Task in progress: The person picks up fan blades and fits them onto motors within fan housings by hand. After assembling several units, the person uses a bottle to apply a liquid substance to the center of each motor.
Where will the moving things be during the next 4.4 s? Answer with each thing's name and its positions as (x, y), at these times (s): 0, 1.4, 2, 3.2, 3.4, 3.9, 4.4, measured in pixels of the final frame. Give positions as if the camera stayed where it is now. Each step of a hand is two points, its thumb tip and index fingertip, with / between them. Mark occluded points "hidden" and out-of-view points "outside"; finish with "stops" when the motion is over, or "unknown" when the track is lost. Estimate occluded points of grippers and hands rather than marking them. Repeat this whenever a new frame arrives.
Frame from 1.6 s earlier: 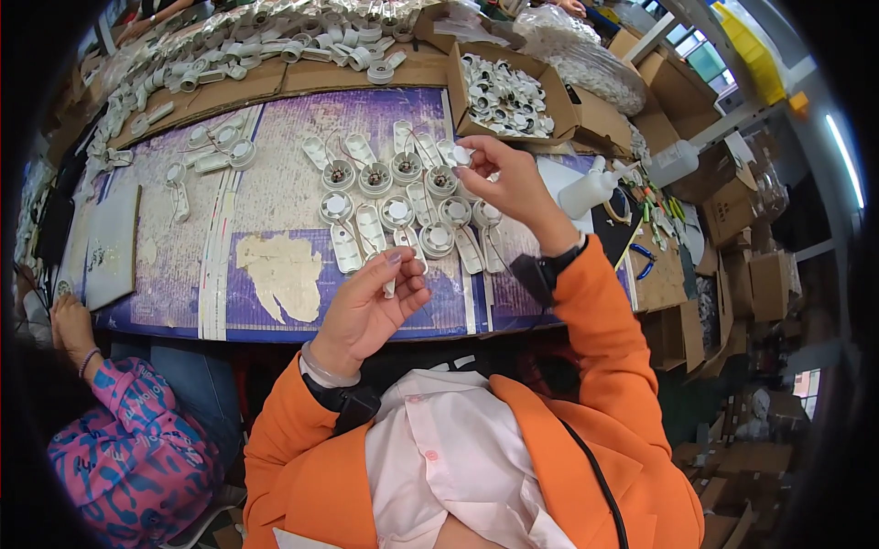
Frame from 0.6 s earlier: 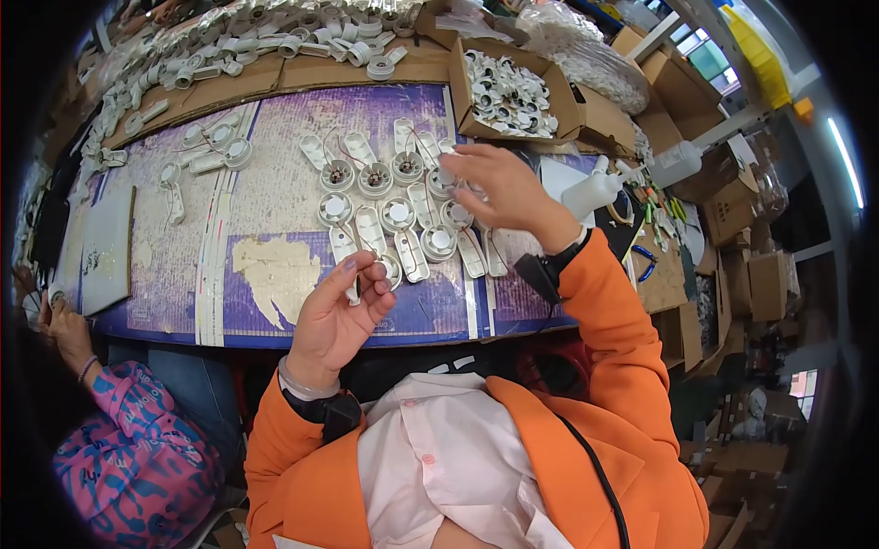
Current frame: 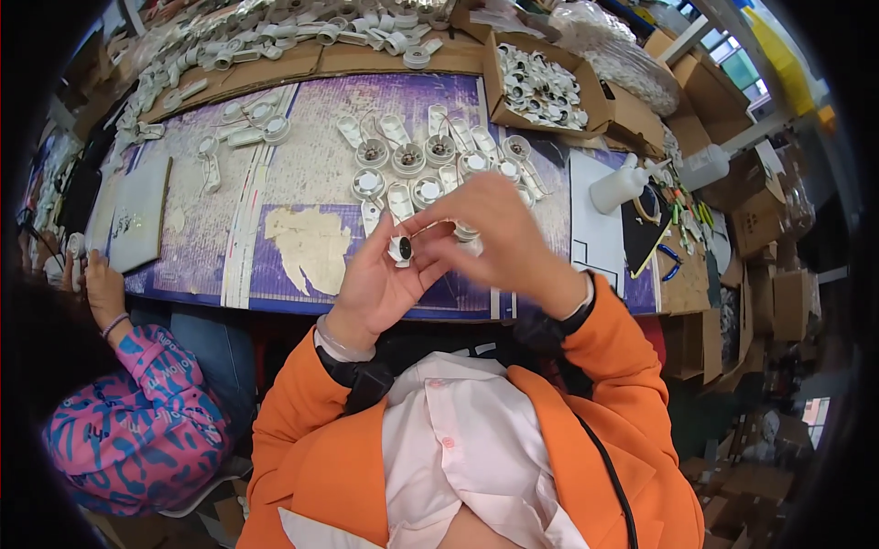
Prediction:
white fan blade: (401, 250) (551, 138) (515, 145) stops
left hand: (382, 215)/(427, 216) (334, 223)/(387, 212) (281, 243)/(316, 217) (280, 241)/(314, 216) (289, 243)/(321, 220) unknown
right hand: (443, 244)/(438, 209) (559, 142)/(555, 131) (516, 152)/(518, 135) (522, 162)/(515, 141) (534, 110)/(531, 94) (516, 98)/(515, 79) (457, 141)/(444, 112)

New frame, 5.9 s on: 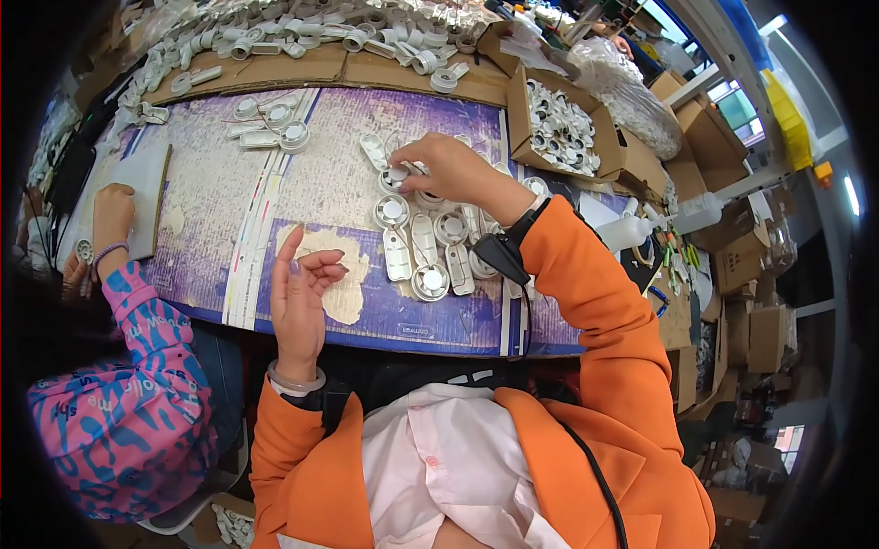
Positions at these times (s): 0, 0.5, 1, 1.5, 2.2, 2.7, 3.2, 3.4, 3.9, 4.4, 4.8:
white fan blade: hidden hidden hidden hidden (454, 221) (449, 248) (439, 181) (434, 184) stops
white fan blade: hidden hidden hidden hidden (465, 233) (433, 270) (395, 279) (373, 279) (367, 277) (384, 279) (371, 295)
right hand: (405, 189)/(397, 165) (397, 203)/(386, 177) (546, 127)/(544, 115) (538, 149)/(534, 134) (475, 225)/(460, 196) (455, 270)/(450, 233) (450, 190)/(447, 168) (443, 197)/(438, 175) (440, 206)/(433, 175) (441, 210)/(431, 182) (453, 197)/(439, 173)

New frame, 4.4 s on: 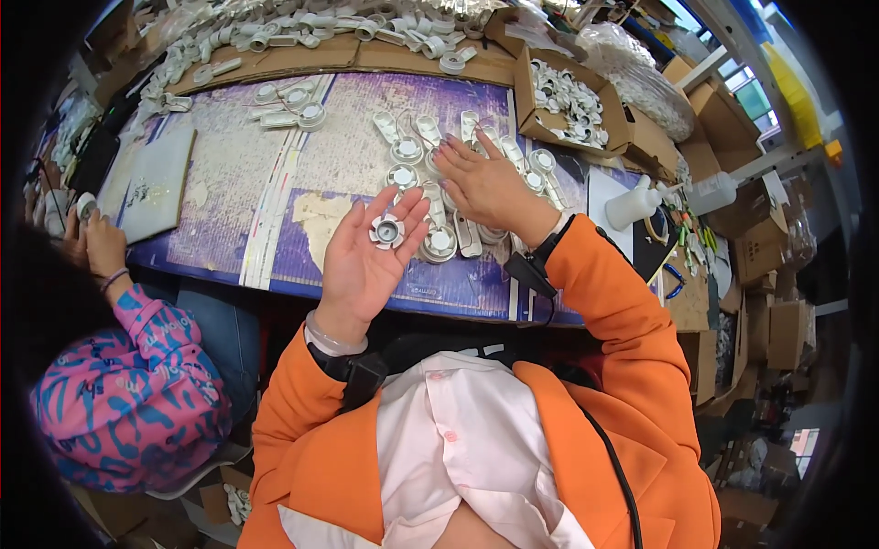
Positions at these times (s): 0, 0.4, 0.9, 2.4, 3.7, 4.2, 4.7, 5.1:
white fan blade: (502, 171) (502, 171) (502, 171) (502, 171) (502, 171) (502, 171) (448, 157) hidden
white fan blade: (544, 161) (544, 161) (544, 161) (544, 161) (544, 161) (544, 161) (489, 134) (406, 119)
white fan blade: (407, 147) (407, 147) (407, 147) (407, 147) (407, 147) (407, 147) (367, 145) (290, 154)
white fan blade: (440, 158) (440, 158) (440, 158) (440, 158) (440, 158) (440, 158) (397, 160) (341, 156)
white fan blade: (387, 231) (376, 247) (419, 237) (474, 149) hidden (483, 154) (428, 141) (379, 156)
white fan housing with motor: (397, 139) (397, 139) (397, 139) (397, 139) (397, 139) (397, 139) (368, 138) (301, 146)
white fan housing with motor: (431, 141) (431, 141) (431, 141) (431, 141) (431, 141) (431, 141) (393, 147) (338, 144)
white fan housing with motor: (470, 129) (470, 129) (470, 129) (470, 129) (470, 129) (470, 129) (423, 133) (368, 147)
white fan housing with motor: (497, 159) (497, 159) (497, 159) (497, 159) (497, 159) (497, 159) (445, 147) (398, 152)
white fan housing with motor: (523, 168) (523, 168) (523, 168) (523, 168) (523, 168) (523, 168) (472, 154) hidden
white fan housing with motor: (548, 176) (548, 176) (548, 176) (548, 176) (548, 176) (548, 176) (492, 140) (408, 124)
white fan housing with motor: (402, 184) (402, 184) (402, 184) (402, 184) (402, 184) (402, 184) (357, 184) (295, 216)
white fan housing with motor: (464, 228) (464, 228) (464, 228) (464, 228) (464, 228) (464, 228) (404, 205) (351, 224)
white fan housing with motor: (488, 213) (488, 213) (488, 213) (488, 213) (488, 213) (488, 213) (432, 199) (377, 204)
white fan housing with motor: (518, 224) (518, 224) (518, 224) (518, 224) (518, 224) (518, 224) (469, 213) (422, 206)
white fan housing with motor: (545, 228) (545, 228) (545, 228) (545, 228) (545, 228) (545, 228) (498, 212) (454, 212)
white fan housing with motor: (437, 226) (437, 226) (437, 226) (437, 226) (437, 226) (437, 226) (388, 249) (354, 265)
left hand: (359, 203)/(398, 189) (346, 216)/(387, 203) (381, 207)/(433, 202) (337, 233)/(329, 201) (335, 236)/(332, 202) (472, 256)/(459, 176) (427, 263)/(410, 192) (385, 272)/(352, 207)
right hand: (448, 180)/(439, 155) (460, 166)/(446, 146) (424, 242)/(420, 227) (477, 164)/(471, 145) (482, 178)/(478, 143) (535, 248)/(538, 168) (483, 226)/(485, 145) (414, 202)/(404, 132)

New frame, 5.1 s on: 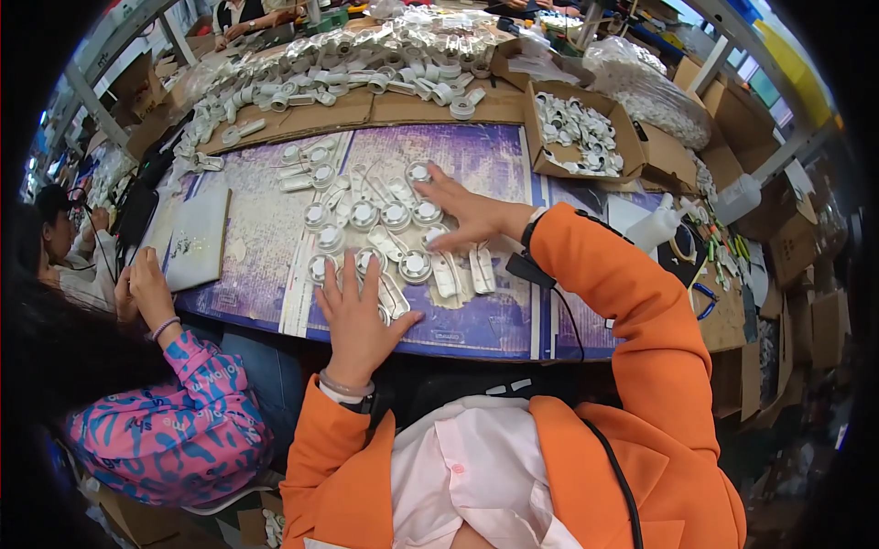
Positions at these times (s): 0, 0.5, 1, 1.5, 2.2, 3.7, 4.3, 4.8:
white fan blade: (420, 172) (332, 175) hidden hidden hidden hidden hidden hidden
white fan housing with motor: (325, 206) (291, 219) hidden hidden hidden hidden hidden hidden
white fan housing with motor: (422, 177) (332, 179) hidden hidden hidden hidden hidden hidden
white fan housing with motor: (323, 273) (291, 276) (267, 271) hidden hidden hidden hidden hidden
white fan housing with motor: (378, 276) (347, 272) (330, 256) hidden hidden hidden hidden hidden
white fan housing with motor: (441, 255) (403, 232) (408, 231) (414, 228) hidden hidden hidden hidden
white fan housing with motor: (481, 261) (481, 261) (481, 261) (481, 261) (397, 239) hidden hidden hidden
white fan housing with motor: (380, 314) (348, 314) (321, 300) (306, 291) hidden hidden hidden hidden
white fan housing with motor: hidden hidden hidden hidden hidden hidden (432, 149) (423, 169)
white fan housing with motor: hidden hidden hidden hidden hidden hidden (412, 101) (392, 106)
left hand: (413, 318)/(376, 260) (382, 311)/(334, 265) (359, 297)/(311, 251) (420, 292)/(408, 243) (378, 275)/(345, 228) (341, 275)/(304, 213) (412, 294)/(385, 219) (467, 312)/(455, 263)
right hand: (437, 250)/(421, 182) (361, 224)/(338, 183) (399, 221)/(406, 200) (457, 215)/(452, 190) (410, 260)/(400, 200) (396, 92)/(409, 72) (448, 150)/(462, 128) (495, 207)/(505, 188)

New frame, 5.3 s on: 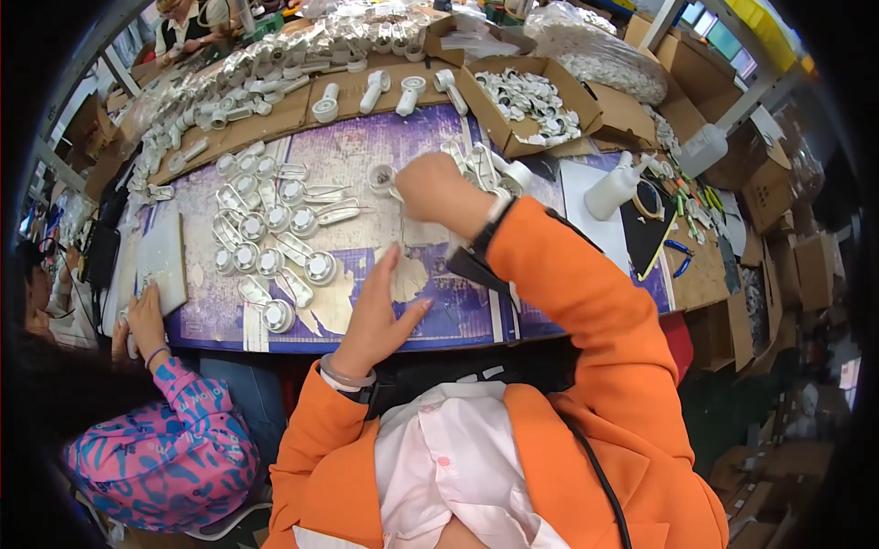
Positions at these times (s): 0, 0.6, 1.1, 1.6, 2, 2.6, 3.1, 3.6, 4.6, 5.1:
white fan housing with motor: (390, 184) (421, 248) (389, 261) stops
white fan housing with motor: (449, 194) (462, 209) (421, 239) (413, 238) stops
white fan housing with motor: hidden (505, 249) (514, 256) (475, 237) (467, 213) stops
white fan housing with motor: hidden (496, 202) (496, 202) (496, 202) (495, 204) (492, 261) (451, 275) (445, 284) stops
white fan housing with motor: hidden (465, 172) (465, 172) (465, 172) (465, 172) (465, 172) (465, 172) (463, 166) (445, 188) (445, 188)
white fan housing with motor: (482, 167) (482, 167) (482, 167) (482, 167) (482, 167) (482, 167) (482, 167) (490, 184) (503, 210) (501, 251)
left hand: (429, 304)/(406, 253) (444, 289)/(438, 249) (419, 309)/(404, 254) (430, 314)/(427, 266) (427, 311)/(420, 266) (426, 310)/(412, 255) (408, 296)/(399, 248) (397, 294)/(396, 265) stops
right hand: (413, 207)/(419, 195) (490, 250)/(506, 215) (456, 249)/(450, 237) (471, 267)/(476, 235) (490, 219)/(499, 189) (504, 280)/(522, 257) (456, 294)/(462, 277) (471, 187)/(459, 171) (505, 235)/(508, 221) (511, 258)/(493, 249)

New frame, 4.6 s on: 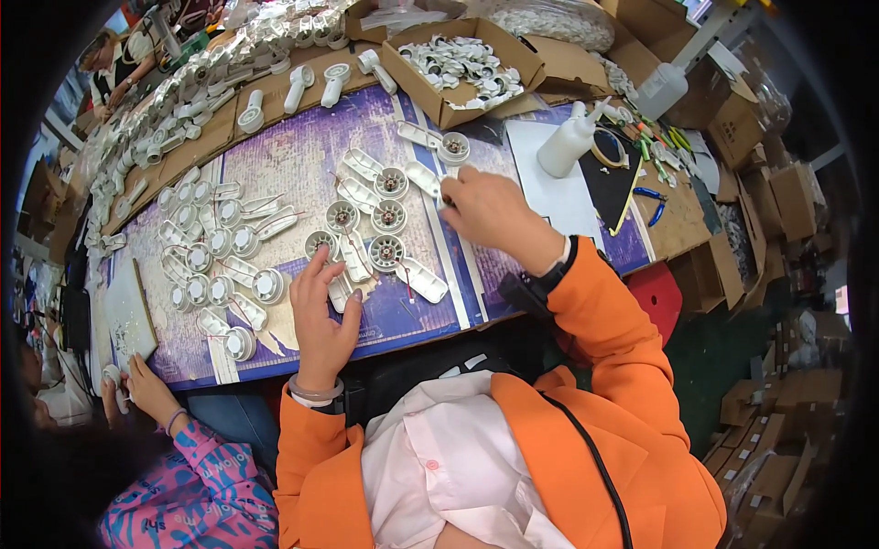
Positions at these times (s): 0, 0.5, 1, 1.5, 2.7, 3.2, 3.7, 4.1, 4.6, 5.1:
white fan housing with motor: (437, 187) (440, 234) (420, 251) stops
white fan housing with motor: (437, 141) (437, 141) (437, 141) (443, 157) (407, 241) stops
white fan housing with motor: (376, 69) (376, 69) (376, 69) (376, 69) hidden (431, 172) (424, 187) stops
white fan housing with motor: (334, 82) (334, 82) (334, 82) (334, 82) (334, 82) (334, 82) (321, 84) (362, 97) (425, 158) (424, 158)
right hand: (451, 211)/(451, 196) (460, 236)/(438, 230) (445, 248)/(454, 235) (466, 167)/(464, 152) (373, 73)/(369, 63) (454, 157)/(444, 155) (345, 107)/(345, 92) (379, 72)/(377, 75) (417, 125)/(408, 128) (302, 87)/(310, 76)

